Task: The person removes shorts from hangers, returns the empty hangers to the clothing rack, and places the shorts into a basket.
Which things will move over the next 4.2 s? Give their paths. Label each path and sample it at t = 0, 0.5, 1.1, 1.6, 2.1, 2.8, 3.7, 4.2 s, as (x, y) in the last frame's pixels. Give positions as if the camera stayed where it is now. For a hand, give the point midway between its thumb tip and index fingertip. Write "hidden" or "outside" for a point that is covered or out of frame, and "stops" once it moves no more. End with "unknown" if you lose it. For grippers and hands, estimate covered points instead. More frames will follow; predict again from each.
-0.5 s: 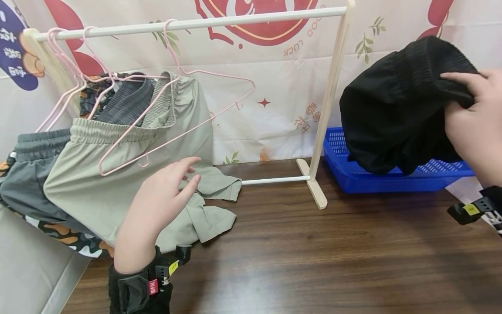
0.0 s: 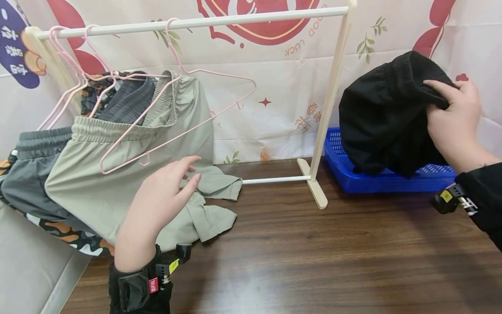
black shorts: (394, 115) (384, 124) (369, 145) (375, 152) stops
left hand: (207, 166) (208, 166) (207, 166) (206, 165) (203, 164) (207, 165) (200, 163) (168, 153)
right hand: (439, 87) (427, 103) (409, 125) (384, 133) (359, 143) (310, 150) (311, 157) (309, 162)

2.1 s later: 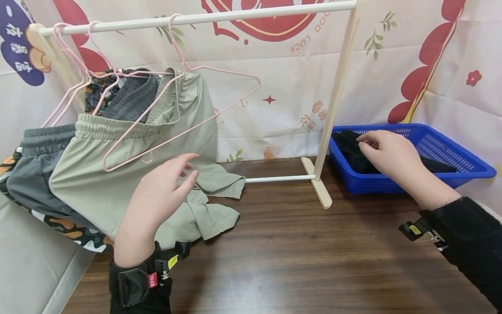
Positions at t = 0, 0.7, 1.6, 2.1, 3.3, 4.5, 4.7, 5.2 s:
light green shorts: (133, 176) (133, 176) (133, 176) (133, 176) (133, 176) (155, 174) stops
left hand: (205, 163) (209, 164) (202, 162) (170, 152) (119, 149) (86, 153) (88, 157) (95, 153)
right hand: (366, 142) (314, 149) (315, 156) (314, 162) (314, 161) (310, 164) (309, 166) (306, 169)

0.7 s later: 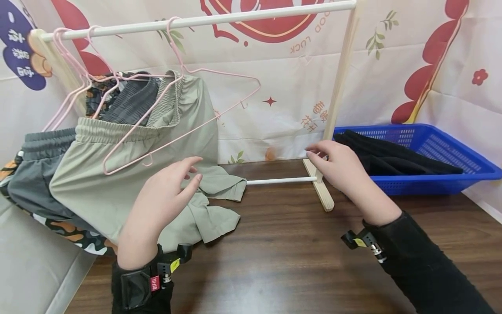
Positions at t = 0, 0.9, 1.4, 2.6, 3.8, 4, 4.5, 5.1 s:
light green shorts: (133, 179) (133, 179) (133, 179) (133, 179) (155, 177) stops
left hand: (208, 167) (201, 165) (168, 155) (118, 152) (86, 156) (88, 160) (95, 156) (87, 157)
right hand: (315, 151) (316, 158) (314, 164) (315, 163) (311, 166) (309, 168) (307, 171) (304, 172)

